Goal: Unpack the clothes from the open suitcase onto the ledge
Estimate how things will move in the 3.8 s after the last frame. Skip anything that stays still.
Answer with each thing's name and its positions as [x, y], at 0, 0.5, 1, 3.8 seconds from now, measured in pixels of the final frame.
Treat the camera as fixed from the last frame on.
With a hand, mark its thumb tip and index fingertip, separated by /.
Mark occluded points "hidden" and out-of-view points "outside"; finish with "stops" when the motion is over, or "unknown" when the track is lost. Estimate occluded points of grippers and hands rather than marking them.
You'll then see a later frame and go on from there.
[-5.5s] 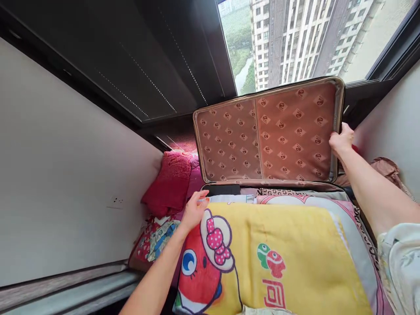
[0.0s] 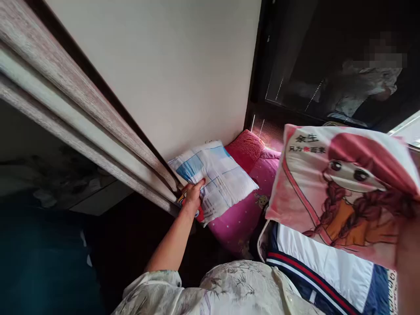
blue and white plaid cloth: [213, 178] [207, 187] stops
pink cartoon girl pillowcase: hidden [266, 165] [227, 154] [227, 154]
white and navy jacket with striped hem: [325, 271] [325, 271] [325, 271] [211, 174]
left hand: [204, 177]/[203, 175] [219, 203]/[218, 208] [203, 212]/[202, 212] [203, 165]/[198, 163]

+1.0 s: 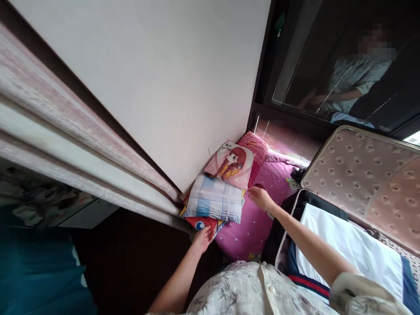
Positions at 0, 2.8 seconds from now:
white and navy jacket with striped hem: [348, 249] [223, 189]
left hand: [212, 226]/[211, 227] [211, 178]/[205, 176]
right hand: [251, 195]/[247, 193] [257, 211]/[257, 199]

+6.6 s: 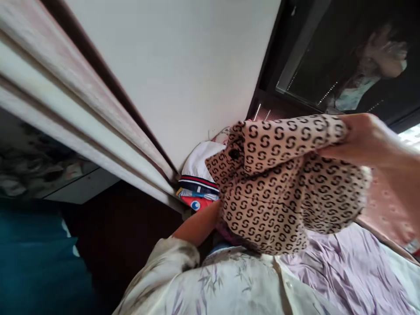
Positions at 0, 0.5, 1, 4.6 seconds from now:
black folded garment: [310, 222] [310, 222] [249, 199] [253, 205]
brown patterned garment: [285, 184] [215, 162] stops
lilac garment: [348, 271] [348, 271] [348, 271] [289, 138]

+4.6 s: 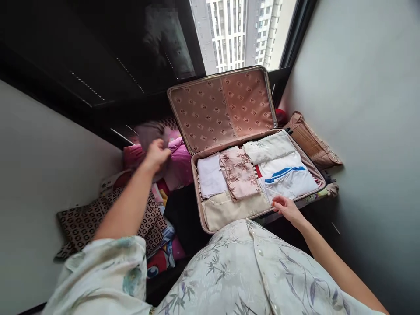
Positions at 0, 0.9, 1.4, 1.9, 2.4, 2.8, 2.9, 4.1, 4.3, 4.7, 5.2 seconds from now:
lilac garment: [153, 136] [174, 161] stops
white shirt with blue trim: [289, 182] [289, 179] [300, 175] [298, 174] [261, 173] [214, 167] [209, 170] [205, 158] stops
pink bamboo-print garment: [239, 172] [239, 172] [239, 172] [239, 172] [239, 172] [239, 172] [239, 172] [237, 167] [225, 159] [210, 170] [210, 171]
cream folded garment: [231, 210] [231, 210] [231, 210] [231, 210] [231, 210] [231, 210] [231, 210] [231, 210] [231, 210] [231, 210] [242, 202]
left hand: [171, 150]/[166, 144] [270, 192]/[267, 176] [280, 198]/[285, 193] [284, 191]/[282, 185] [249, 194]/[241, 187] [212, 189]/[205, 187] unknown
right hand: [272, 203]/[272, 202] [298, 183]/[304, 178] [301, 182]/[302, 177] [304, 178]/[306, 174] [272, 164]/[272, 159] [222, 151]/[219, 143] [221, 149]/[222, 143] [236, 157]/[237, 156] [226, 151]/[224, 148] [223, 168]/[224, 162] [258, 196]/[257, 194]

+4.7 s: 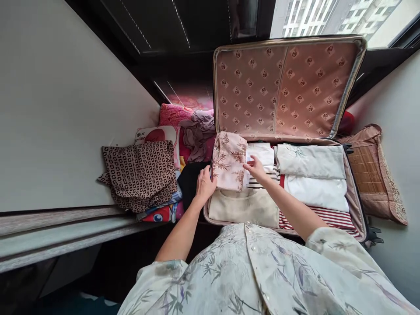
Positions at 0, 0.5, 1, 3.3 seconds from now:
pink bamboo-print garment: [229, 161] [229, 161] [229, 161] [227, 142]
cream folded garment: [243, 207] [249, 208] [251, 209] [242, 160]
left hand: [214, 177]/[212, 168] [237, 210]/[241, 199] [244, 204]/[254, 196] [238, 175]/[235, 167]
right hand: [243, 165]/[248, 158] [269, 208]/[269, 207] [269, 208]/[269, 197] [240, 164]/[241, 163]

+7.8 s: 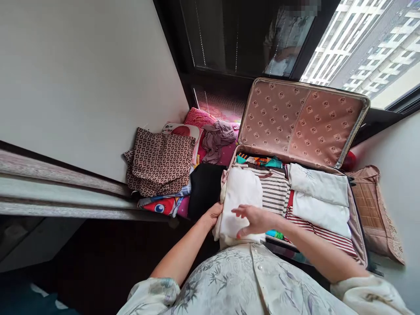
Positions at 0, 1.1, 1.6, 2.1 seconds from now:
cream folded garment: [221, 226] hidden [155, 185] hidden
plain white folded garment: [243, 203] hidden [154, 159] hidden
right hand: [237, 240]/[229, 217] [273, 203]/[269, 200] [261, 210]/[259, 212] [279, 211]/[279, 211]

